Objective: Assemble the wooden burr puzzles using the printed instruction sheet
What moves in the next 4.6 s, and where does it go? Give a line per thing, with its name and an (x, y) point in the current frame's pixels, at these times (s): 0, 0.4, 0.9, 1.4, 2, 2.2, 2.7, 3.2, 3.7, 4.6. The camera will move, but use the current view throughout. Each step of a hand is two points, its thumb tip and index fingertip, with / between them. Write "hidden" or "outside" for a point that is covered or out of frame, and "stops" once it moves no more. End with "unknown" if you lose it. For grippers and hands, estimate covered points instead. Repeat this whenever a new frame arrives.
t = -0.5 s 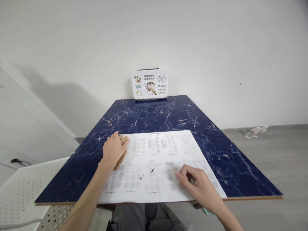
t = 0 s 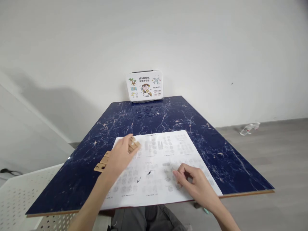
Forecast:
light wooden notched bar: hidden hidden (158, 171) (157, 170) (156, 170) (156, 174) (158, 181) (159, 182) (151, 170) (158, 178)
light wooden notched bar: (133, 146) (166, 170) (163, 170) (163, 170) (163, 170) (163, 170) (162, 180) (162, 182) (155, 169) (161, 178)
light wooden notched bar with dark mark: (137, 146) (170, 168) (170, 166) (169, 166) (169, 164) (160, 168) (161, 171) (161, 174) (152, 166) (158, 172)
left hand: (138, 146)/(133, 136) (172, 176)/(172, 159) (162, 181)/(158, 162) (158, 180)/(155, 160) (158, 180)/(155, 160) (159, 180)/(155, 161) (161, 188)/(161, 166) (161, 189)/(162, 168) (155, 176)/(148, 158) (160, 189)/(156, 166)
right hand: (174, 171)/(185, 183) (175, 170)/(184, 182) (176, 168)/(183, 177) (171, 173)/(169, 168) (173, 170)/(169, 163) (166, 173)/(163, 170) (165, 174)/(164, 174) (164, 173)/(169, 180) (162, 175)/(165, 170) (164, 174)/(162, 169)

